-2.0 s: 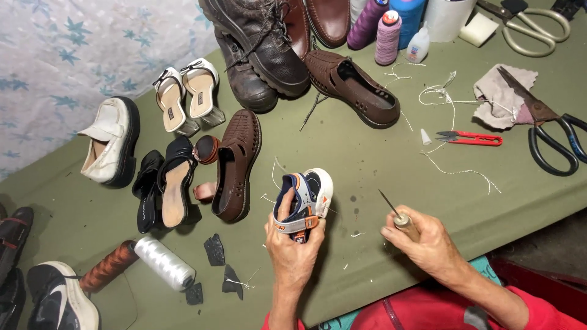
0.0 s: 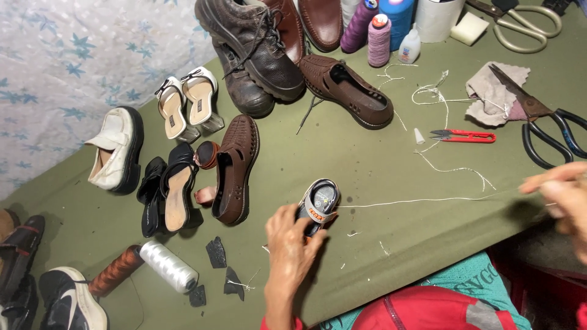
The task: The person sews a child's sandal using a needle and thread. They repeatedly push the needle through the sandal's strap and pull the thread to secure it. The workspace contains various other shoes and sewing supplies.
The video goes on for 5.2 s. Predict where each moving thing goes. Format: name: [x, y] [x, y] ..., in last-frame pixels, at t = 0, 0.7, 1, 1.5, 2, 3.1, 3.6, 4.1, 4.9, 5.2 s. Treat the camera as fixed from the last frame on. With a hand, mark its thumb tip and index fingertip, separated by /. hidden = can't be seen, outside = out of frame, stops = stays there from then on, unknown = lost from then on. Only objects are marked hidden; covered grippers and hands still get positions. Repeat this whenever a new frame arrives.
child's grey, navy and orange sandal: [316, 209] [307, 217] [307, 217] [307, 217] [307, 217] [321, 203] [325, 213] [349, 198] [358, 201] [354, 200]
wooden-handled sewing awl: hidden [383, 231] [406, 214] [388, 239] [410, 233] [356, 208] [342, 207] [367, 199] [397, 204] [397, 198]
white sewing thread: [417, 201] [417, 207] [380, 204] [421, 208] [427, 212] [384, 249] [378, 255] [309, 277] [242, 265] [275, 247]
left hand: [325, 232]/[312, 222] [373, 249]/[373, 251] [351, 245]/[356, 249] [364, 248]/[368, 254] [372, 262]/[374, 267] [325, 303]/[327, 308] [334, 315]/[332, 327] [232, 321]/[239, 329] [137, 306]/[149, 302] [252, 253]/[254, 263]
right hand: [543, 188]/[538, 190] [372, 240]/[385, 246] [391, 221]/[383, 208] [375, 249]/[378, 253] [398, 246]/[389, 235] [359, 209]/[360, 206] [344, 215]/[338, 202] [363, 208]/[363, 200] [387, 209]/[380, 198] [384, 203]/[375, 196]

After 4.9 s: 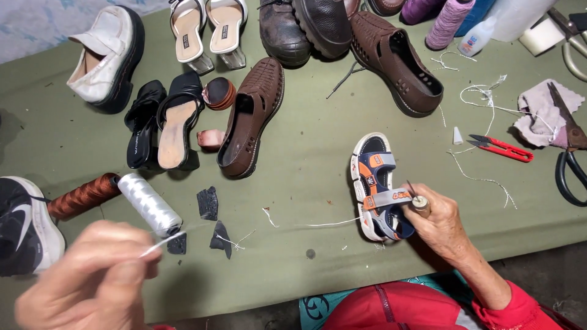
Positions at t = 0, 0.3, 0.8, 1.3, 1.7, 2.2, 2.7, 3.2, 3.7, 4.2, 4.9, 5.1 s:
child's grey, navy and orange sandal: [379, 188] [379, 186] [379, 192] [377, 188] [375, 192] [374, 205] [371, 214] [379, 220] [390, 231] [382, 223] [405, 239] [403, 239]
wooden-handled sewing awl: [418, 202] [425, 195] [391, 202] [398, 201] [402, 209] [389, 231] [433, 268] [434, 265] [415, 265] [439, 279] [416, 268] [418, 264]
white sewing thread: [266, 228] [302, 216] [298, 196] [312, 208] stops
left hand: [142, 251]/[154, 249] [273, 217]/[273, 229] [322, 219]/[325, 216] [318, 224]/[323, 216] [359, 246]/[344, 216] [358, 249]/[341, 207] [339, 248]/[332, 214] [337, 246]/[338, 221] [346, 252]/[351, 227] [342, 248]/[341, 223] [356, 260]/[356, 230] [356, 257]/[355, 230]
right hand: [405, 204]/[402, 191] [409, 197]/[403, 188] [381, 207]/[386, 198] [391, 205]/[388, 197] [398, 210]/[393, 198] [374, 234]/[377, 216] [444, 285]/[436, 266] [445, 281]/[435, 256] [422, 277]/[405, 257] [455, 289]/[437, 277] [425, 278]/[408, 264] [429, 276]/[410, 258]

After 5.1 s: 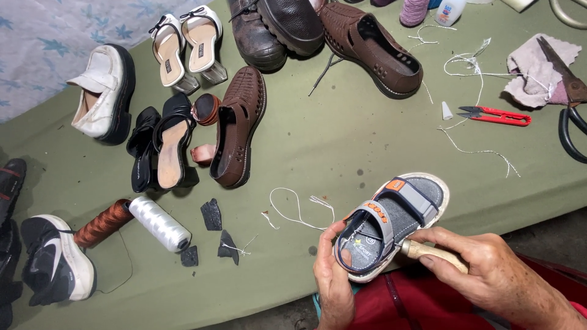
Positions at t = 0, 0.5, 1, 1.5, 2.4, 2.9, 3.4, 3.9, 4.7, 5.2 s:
child's grey, navy and orange sandal: [391, 225] [391, 225] [391, 227] [391, 229] [392, 230] [391, 228] [405, 246] [415, 253] [390, 220] [400, 219]
wooden-handled sewing awl: [413, 248] [413, 252] [410, 254] [407, 257] [406, 260] [406, 261] [430, 276] [455, 291] [419, 270] [405, 257]
left hand: [345, 249]/[345, 223] [344, 250]/[345, 224] [346, 250]/[344, 238] [345, 251]/[345, 239] [346, 251]/[342, 242] [346, 254]/[337, 242] [367, 276]/[365, 265] [371, 272]/[360, 257] [353, 247]/[340, 244] [358, 243]/[348, 239]
right hand: [424, 260]/[404, 243] [423, 263]/[405, 249] [420, 265]/[401, 250] [416, 268]/[402, 254] [420, 263]/[409, 261] [420, 279]/[406, 256] [406, 289]/[396, 259] [463, 305]/[441, 264] [437, 283]/[425, 263] [452, 274]/[411, 247]

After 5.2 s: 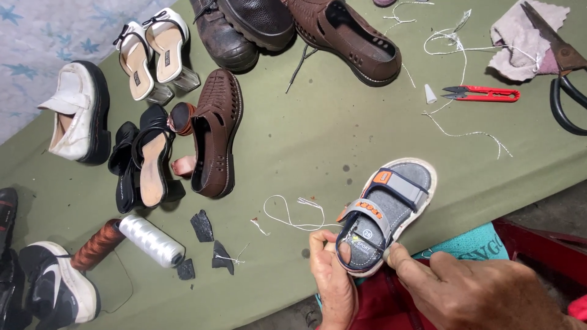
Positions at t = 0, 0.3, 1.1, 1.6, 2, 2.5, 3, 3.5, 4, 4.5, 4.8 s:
child's grey, navy and orange sandal: [384, 215] [383, 215] [386, 219] [386, 220] [385, 220] [387, 220] [386, 221] [386, 220] [383, 220] [361, 219] [365, 224]
wooden-handled sewing awl: [390, 257] [388, 254] [379, 258] [381, 260] [379, 261] [382, 266] [382, 263] [383, 261] [382, 261] [400, 263] [407, 264]
left hand: [342, 245]/[334, 240] [341, 247]/[335, 243] [342, 250]/[333, 245] [343, 251]/[335, 246] [341, 252]/[333, 247] [343, 253]/[334, 247] [344, 253]/[336, 248] [345, 252]/[336, 248] [343, 252]/[333, 248] [337, 260]/[330, 255] [340, 268]/[337, 268]
right hand: [438, 270]/[395, 246] [433, 266]/[393, 247] [422, 272]/[386, 253] [427, 272]/[390, 252] [427, 272]/[389, 255] [433, 275]/[391, 257] [436, 269]/[391, 255] [436, 270]/[393, 254] [432, 274]/[392, 254] [410, 270]/[401, 257] [418, 274]/[403, 260]

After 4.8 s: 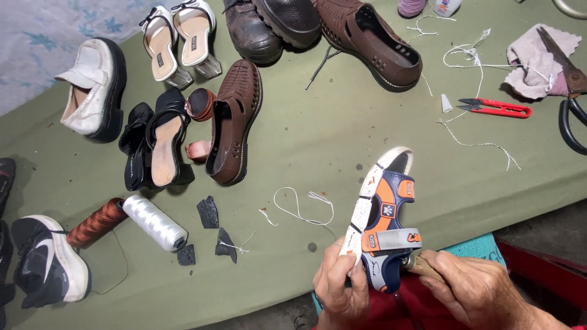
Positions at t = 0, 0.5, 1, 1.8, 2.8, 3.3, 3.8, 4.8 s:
wooden-handled sewing awl: [417, 265] [423, 269] [403, 268] [392, 260] [390, 257] [390, 258] [390, 257] [408, 264]
left hand: [355, 261]/[352, 260] [357, 261]/[346, 249] [354, 253]/[340, 245] [352, 253]/[344, 243] [352, 252]/[343, 245] [352, 253]/[344, 244] [351, 251]/[342, 245] [344, 260]/[341, 252]
right hand: [427, 275]/[414, 260] [432, 281]/[424, 258] [419, 281]/[412, 254] [432, 272]/[405, 252] [427, 269]/[405, 251] [434, 268]/[403, 251] [428, 268]/[403, 250] [418, 272]/[410, 261]

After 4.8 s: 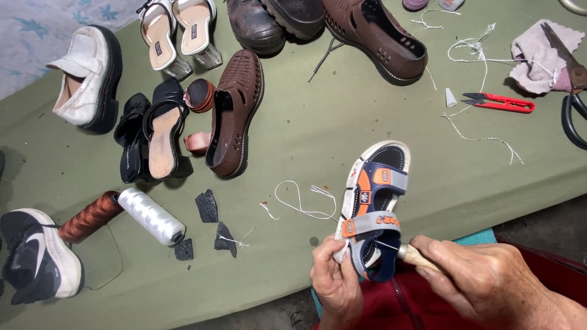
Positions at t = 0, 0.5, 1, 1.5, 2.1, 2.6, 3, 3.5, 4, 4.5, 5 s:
child's grey, navy and orange sandal: [374, 211] [380, 218] [380, 217] [380, 213] [380, 214] [381, 214] [381, 213] [381, 213] [363, 214] [362, 215] [371, 217]
wooden-handled sewing awl: [411, 255] [421, 259] [410, 267] [390, 255] [383, 253] [384, 251] [384, 250] [384, 248] [384, 255] [399, 257] [409, 260]
left hand: [345, 252]/[343, 244] [354, 257]/[354, 256] [344, 255]/[338, 247] [346, 249]/[338, 239] [345, 249]/[337, 239] [345, 248]/[339, 238] [347, 249]/[339, 238] [348, 249]/[339, 238] [336, 252]/[334, 242] [339, 258]/[336, 252] [347, 264]/[338, 254]
right hand: [421, 263]/[413, 252] [435, 270]/[417, 252] [428, 281]/[420, 259] [415, 270]/[402, 249] [420, 269]/[395, 250] [415, 269]/[397, 248] [421, 264]/[398, 246] [429, 262]/[397, 244] [415, 257]/[392, 247] [411, 263]/[394, 253] [413, 272]/[407, 251]

